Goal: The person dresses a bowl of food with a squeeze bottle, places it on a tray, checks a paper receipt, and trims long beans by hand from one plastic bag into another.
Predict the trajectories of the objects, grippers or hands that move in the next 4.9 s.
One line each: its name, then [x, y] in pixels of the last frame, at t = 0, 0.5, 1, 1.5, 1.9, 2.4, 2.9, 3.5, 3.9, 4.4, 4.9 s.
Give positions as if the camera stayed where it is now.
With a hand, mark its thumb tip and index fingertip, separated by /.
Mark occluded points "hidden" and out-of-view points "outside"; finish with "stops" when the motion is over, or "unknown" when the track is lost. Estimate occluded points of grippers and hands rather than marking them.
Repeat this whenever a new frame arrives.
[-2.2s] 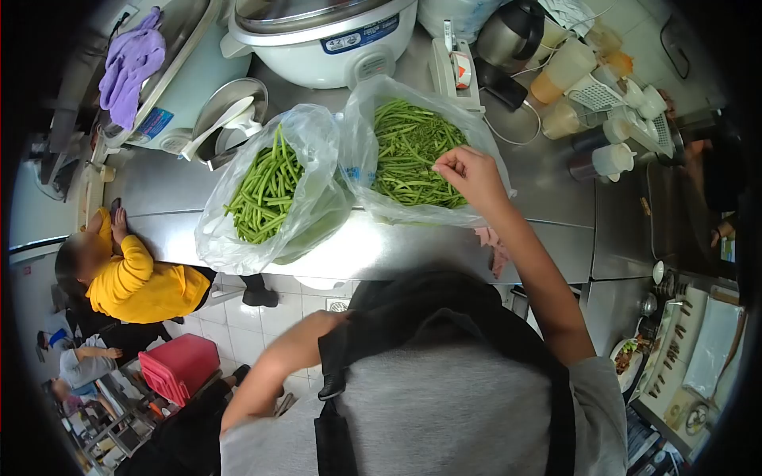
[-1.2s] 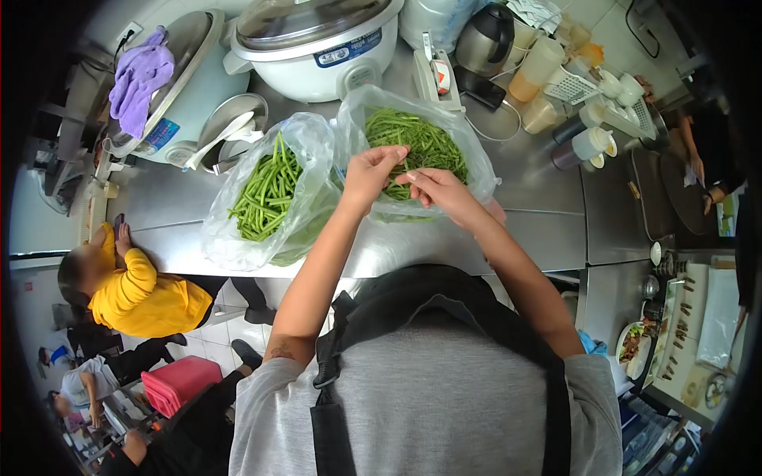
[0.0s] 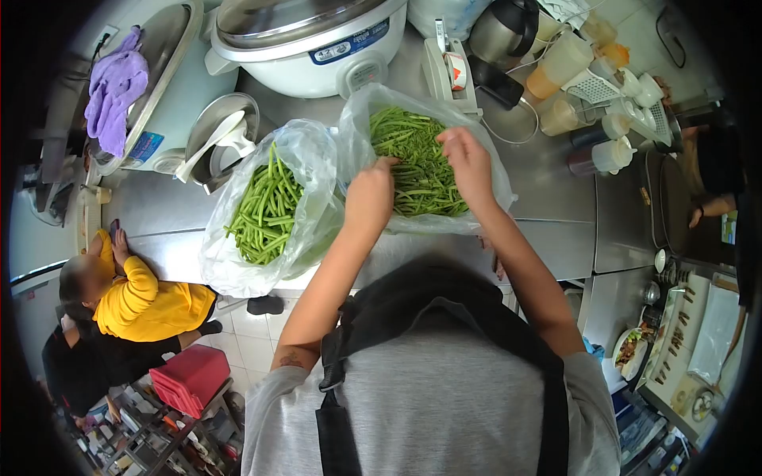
green bean: hidden [409, 169] [423, 151] [412, 154] [405, 157] [226, 170] hidden hidden hidden hidden hidden
green bean: hidden hidden hidden hidden hidden hidden hidden [421, 162] [405, 150] hidden hidden
left hand: [388, 172]/[392, 162] [397, 178]/[396, 165] [423, 166]/[421, 156] [412, 160]/[413, 156] [396, 147]/[401, 146] [250, 168]/[261, 186] [388, 181]/[387, 164] [412, 158]/[416, 158] [398, 155]/[401, 153] [249, 211]/[233, 199] [411, 192]/[411, 185]
right hand: [443, 139]/[437, 144] [422, 174]/[425, 168] [440, 149]/[433, 152] [453, 149]/[444, 146] [426, 169]/[414, 182] [429, 163]/[428, 162] [430, 170]/[433, 167] [440, 157]/[429, 158] [435, 149]/[419, 156] [422, 176]/[422, 168] [454, 160]/[451, 147]

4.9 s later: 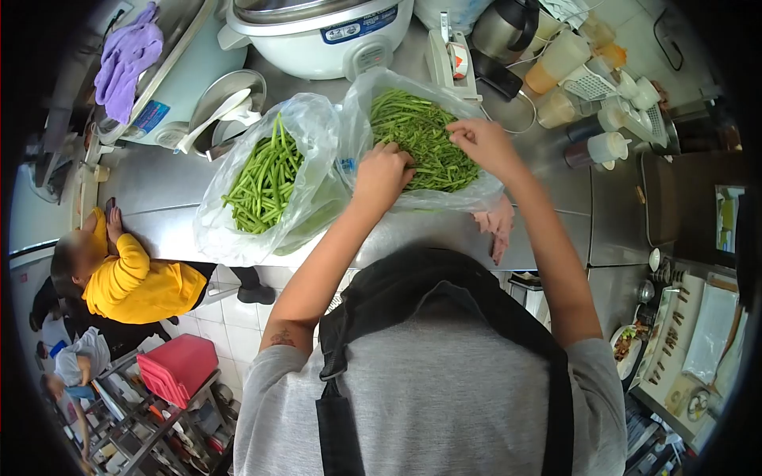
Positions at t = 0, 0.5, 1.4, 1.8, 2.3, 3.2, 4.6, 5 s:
green bean: hidden hidden [431, 137] [417, 132] [399, 113] hidden hidden hidden
green bean: hidden hidden hidden hidden hidden [435, 162] [407, 121] [398, 125]
left hand: [410, 169]/[411, 162] [410, 172]/[410, 167] [420, 144]/[421, 135] [416, 126]/[414, 117] [407, 123]/[413, 113] [425, 163]/[430, 153] [426, 120]/[427, 124] [415, 119]/[418, 122]
right hand: [453, 139]/[451, 128] [434, 181]/[432, 165] [443, 133]/[443, 142] [435, 147]/[420, 153] [413, 169]/[415, 175] [461, 165]/[460, 162] [444, 146]/[432, 153] [459, 123]/[446, 126]

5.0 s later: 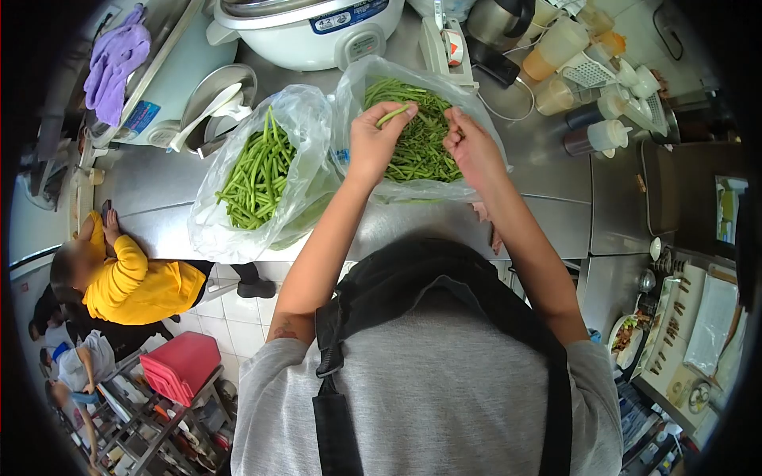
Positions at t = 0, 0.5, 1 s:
green bean: [392, 114] [365, 110] [417, 126]
left hand: [410, 108]/[412, 110] [388, 112]/[395, 108] [423, 134]/[424, 123]
right hand: [455, 111]/[442, 114] [435, 142]/[437, 130] [450, 132]/[452, 130]

